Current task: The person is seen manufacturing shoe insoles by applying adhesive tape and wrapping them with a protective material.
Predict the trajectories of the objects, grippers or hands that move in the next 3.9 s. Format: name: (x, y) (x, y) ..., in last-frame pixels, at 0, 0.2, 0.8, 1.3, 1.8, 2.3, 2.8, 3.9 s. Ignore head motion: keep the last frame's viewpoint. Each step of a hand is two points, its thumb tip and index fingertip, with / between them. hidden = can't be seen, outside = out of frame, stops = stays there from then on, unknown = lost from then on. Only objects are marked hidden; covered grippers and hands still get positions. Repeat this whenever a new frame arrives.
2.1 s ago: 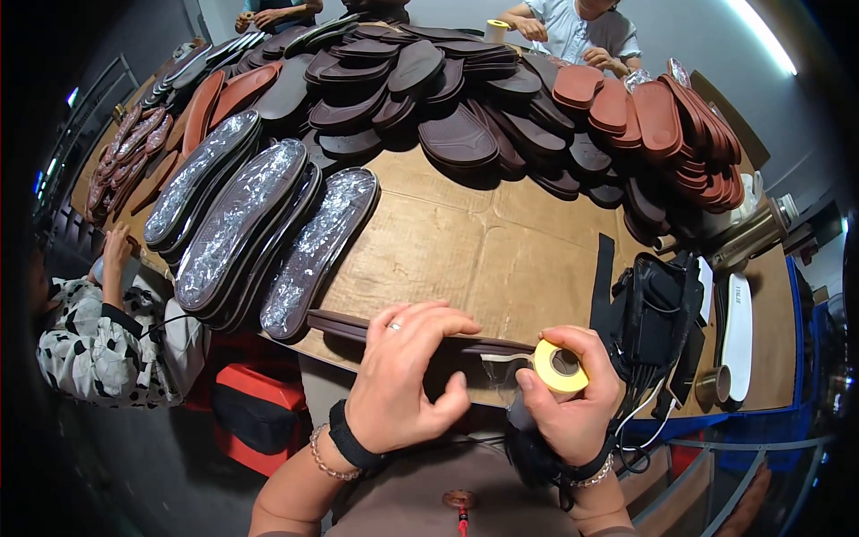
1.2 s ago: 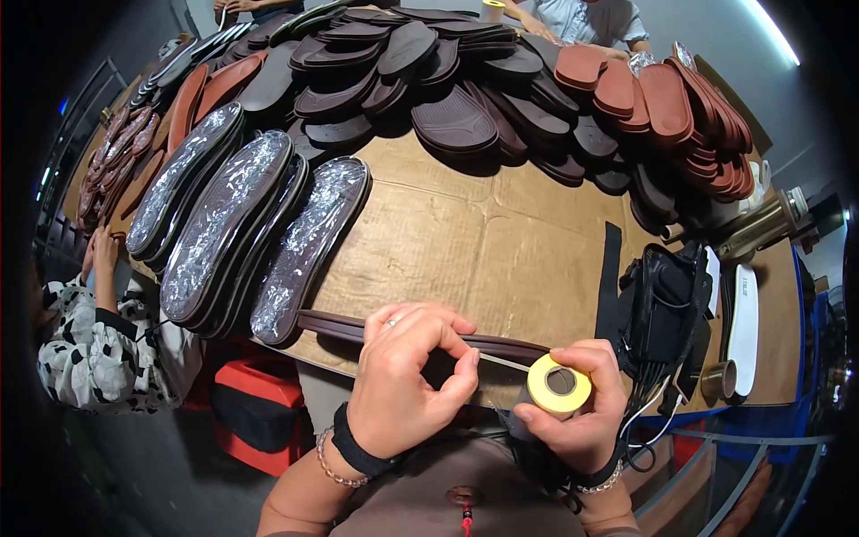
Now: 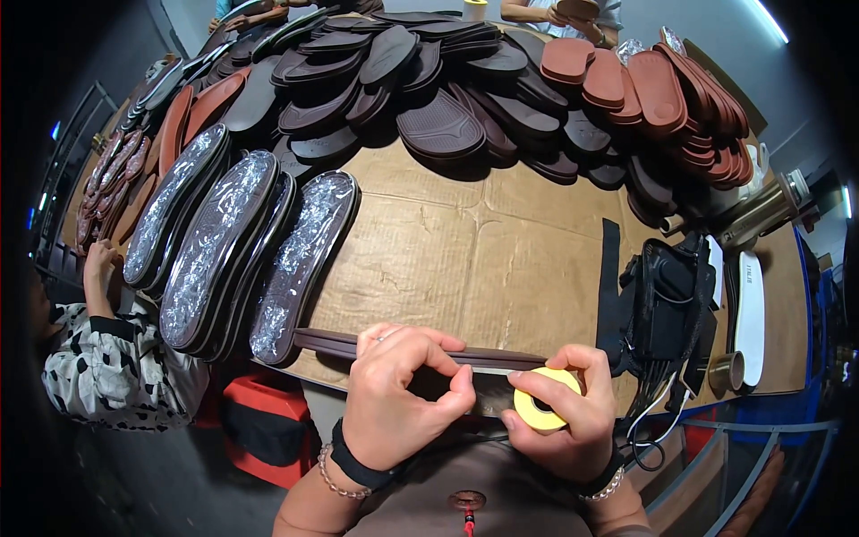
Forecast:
left hand: (462, 372)/(446, 374) (461, 371)/(447, 374) (462, 367)/(446, 372) (461, 371)/(446, 374) (460, 369)/(447, 373) (454, 370)/(437, 377) (455, 357)/(435, 345) (430, 374)/(459, 342)
right hand: (505, 414)/(518, 375) (506, 414)/(519, 375) (507, 410)/(520, 371) (504, 413)/(519, 374) (506, 409)/(520, 371) (508, 407)/(519, 371) (510, 404)/(523, 368) (536, 373)/(556, 356)

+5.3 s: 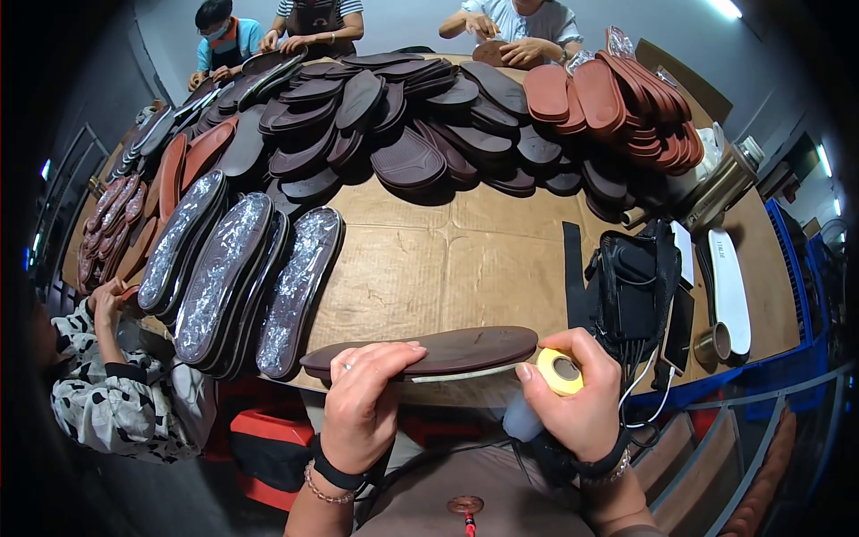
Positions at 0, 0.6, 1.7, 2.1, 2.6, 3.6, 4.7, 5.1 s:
yellow tape roll with clear film: (548, 387) (547, 365) (572, 299) (568, 295) (569, 332) (555, 351) (494, 398) (481, 405)
dark brown shoe sole: (432, 353) (432, 354) (445, 323) (449, 324) (440, 347) (425, 376) (397, 410) (392, 415)
left hand: (391, 381)/(416, 353) (405, 409)/(415, 345) (455, 384)/(461, 260) (461, 385)/(463, 258) (466, 433)/(480, 263) (468, 466)/(456, 310) (442, 499)/(426, 383) (447, 519)/(422, 385)
right hand: (519, 371)/(546, 351) (513, 356)/(523, 310) (505, 328)/(586, 239) (508, 312)/(570, 242) (494, 368)/(569, 253) (488, 382)/(564, 266) (450, 435)/(489, 335) (450, 438)/(474, 352)

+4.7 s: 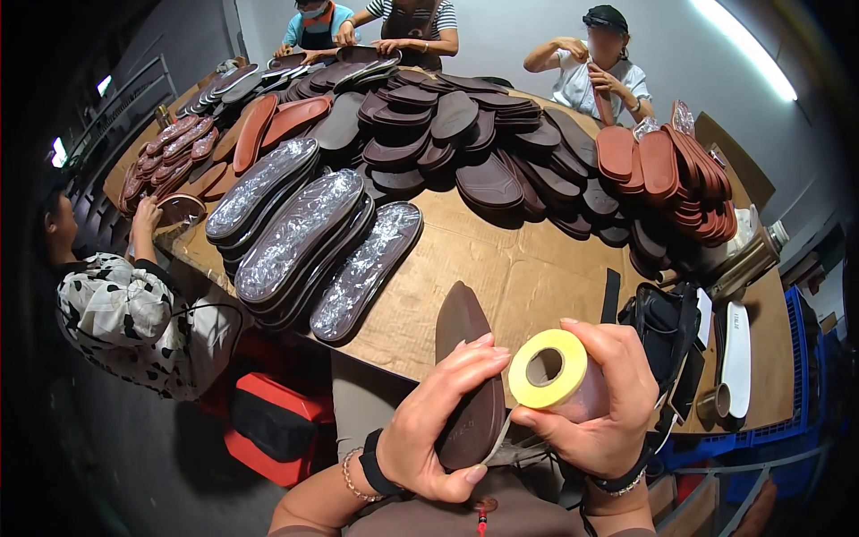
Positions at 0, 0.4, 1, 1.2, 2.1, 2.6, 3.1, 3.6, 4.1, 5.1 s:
yellow tape roll with clear film: (558, 375) (543, 383) (508, 390) (501, 390) (521, 385) (519, 377) (514, 379) (530, 357) (523, 354) (529, 330)
dark brown shoe sole: (468, 379) (466, 381) (459, 350) (464, 336) (467, 332) (467, 332) (471, 330) (471, 330) (473, 328) (477, 324)
left hand: (484, 470)/(501, 359) (489, 485)/(495, 360) (466, 455)/(472, 363) (466, 446)/(467, 362) (467, 431)/(483, 362) (466, 432)/(484, 362) (476, 419)/(482, 357) (477, 415)/(481, 354) unknown
right hand: (510, 407)/(569, 322) (505, 413)/(550, 336) (476, 415)/(515, 347) (471, 413)/(507, 351) (493, 413)/(521, 351) (491, 399)/(524, 344) (492, 400)/(519, 339) (506, 380)/(538, 328) (501, 373)/(529, 324) (504, 354)/(532, 304)

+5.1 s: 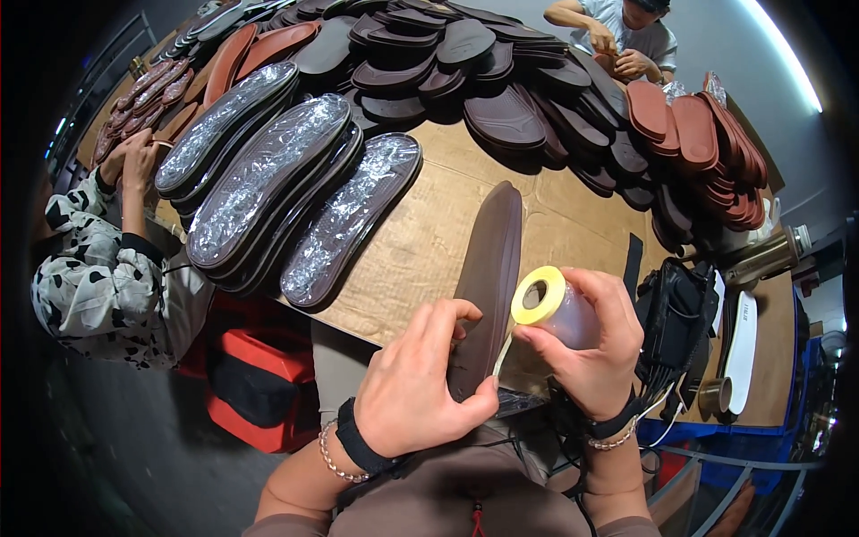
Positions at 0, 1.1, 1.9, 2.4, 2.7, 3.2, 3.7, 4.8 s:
yellow tape roll with clear film: (554, 307) (535, 306) (546, 281) (541, 281) (536, 281) (556, 263) (545, 258) (541, 259)
dark brown shoe sole: (489, 293) (484, 300) (485, 300) (486, 300) (485, 298) (486, 299) hidden (481, 319)
left hand: (484, 381)/(472, 314) (494, 338)/(472, 264) unknown
right hand: (520, 333)/(563, 277) (513, 336)/(543, 263) (518, 303)/(556, 244) (517, 305)/(550, 245) (520, 304)/(547, 238) (526, 292)/(555, 242) (522, 281)/(555, 229) (526, 282)/(550, 223)

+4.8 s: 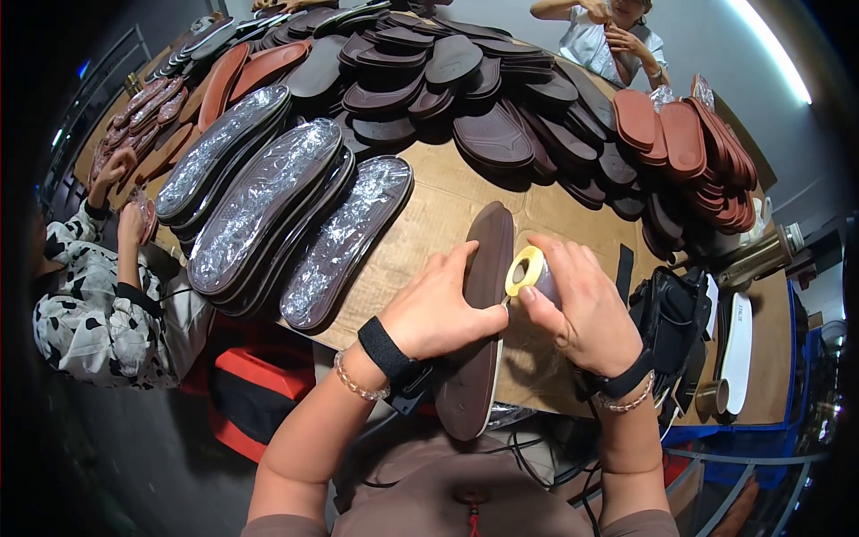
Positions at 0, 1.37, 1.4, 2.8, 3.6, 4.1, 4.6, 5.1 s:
yellow tape roll with clear film: (532, 277) (534, 250) (534, 250) (539, 224) (537, 226) (533, 265) (538, 348) (556, 312)
dark brown shoe sole: (475, 336) (477, 327) (476, 326) hidden (480, 321) (463, 356) (451, 407) (453, 413)
left hand: (495, 313)/(464, 244) (495, 285)/(462, 211) (495, 282)/(463, 208) unknown
right hand: (517, 300)/(539, 241) (520, 273)/(545, 221) (520, 273)/(545, 222) (519, 244)/(548, 197) (519, 242)/(549, 195) (514, 289)/(542, 217) (512, 387)/(536, 308) (516, 337)/(564, 278)

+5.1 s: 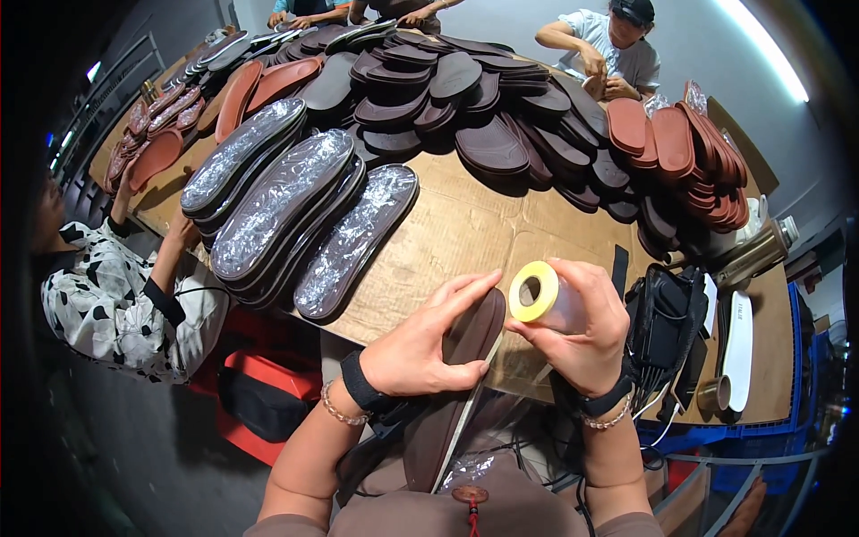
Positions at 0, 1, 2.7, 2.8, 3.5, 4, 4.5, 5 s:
yellow tape roll with clear film: (546, 298) (529, 302) (375, 189) (370, 188) (398, 196) (474, 180) (539, 280) (566, 258)
dark brown shoe sole: (452, 396) (453, 393) (274, 405) (269, 405) (364, 422) (457, 332) (477, 388) (481, 381)
left hand: (481, 371)/(499, 274) (486, 351)/(486, 287) (213, 262)/(211, 219) (204, 262)/(201, 219) (362, 179)/(357, 178) (444, 277)/(402, 207) (487, 366)/(486, 276) (495, 374)/(497, 271)
right hand: (511, 324)/(552, 266) (509, 337)/(537, 263) (337, 147)/(332, 143) (332, 144)/(328, 139) (380, 149)/(386, 145) (460, 202)/(478, 177) (517, 316)/(537, 252) (534, 282)/(570, 223)

